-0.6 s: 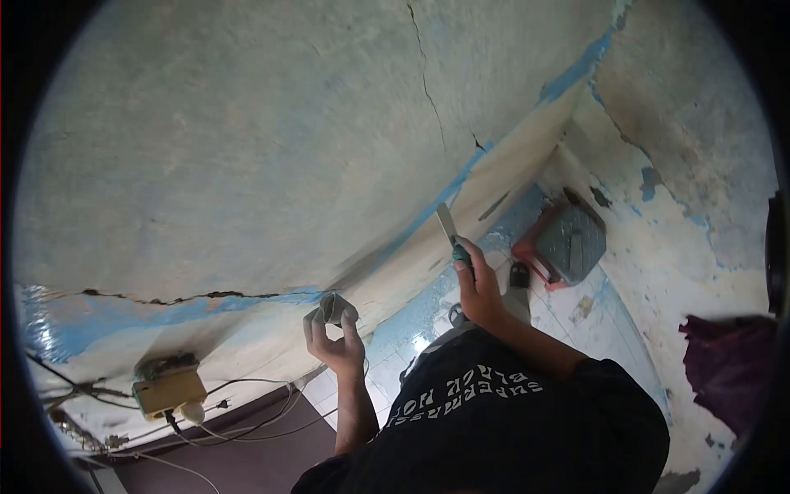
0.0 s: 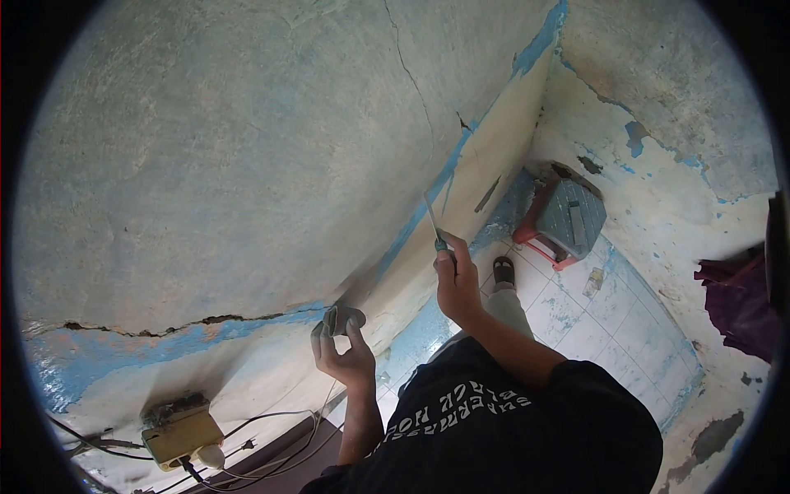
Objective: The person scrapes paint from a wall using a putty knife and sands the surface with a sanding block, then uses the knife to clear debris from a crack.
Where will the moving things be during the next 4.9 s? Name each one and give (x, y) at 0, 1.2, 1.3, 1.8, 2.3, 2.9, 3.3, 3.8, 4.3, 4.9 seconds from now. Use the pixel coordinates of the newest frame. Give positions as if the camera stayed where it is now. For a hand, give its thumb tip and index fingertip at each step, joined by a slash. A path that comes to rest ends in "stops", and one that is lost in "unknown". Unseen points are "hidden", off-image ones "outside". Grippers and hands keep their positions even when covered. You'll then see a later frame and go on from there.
putty knife with green handle: (438, 236) (416, 262) (435, 233) (415, 260) (431, 238) (422, 254) (443, 225) (446, 216) (437, 233) (440, 230)
right hand: (442, 254)/(439, 233) (415, 282)/(416, 260) (433, 252)/(435, 233) (415, 279)/(416, 258) (430, 256)/(431, 240) (424, 271)/(424, 252) (441, 242)/(441, 226) (446, 235)/(443, 222) (441, 251)/(438, 235) (442, 244)/(442, 226)

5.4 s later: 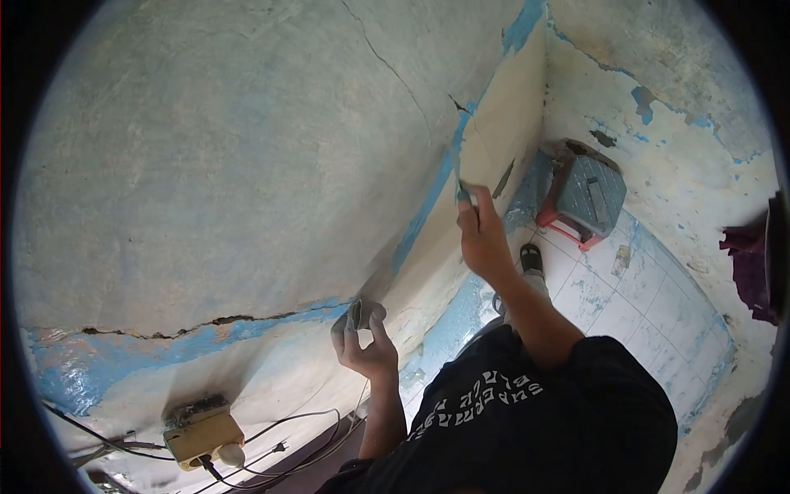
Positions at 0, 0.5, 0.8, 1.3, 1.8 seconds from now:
putty knife with green handle: (460, 188) (453, 210) (450, 219) (457, 208) (457, 201)
right hand: (462, 204)/(461, 194) (455, 227)/(453, 212) (454, 236)/(450, 219) (461, 226)/(457, 211) (462, 218)/(457, 204)

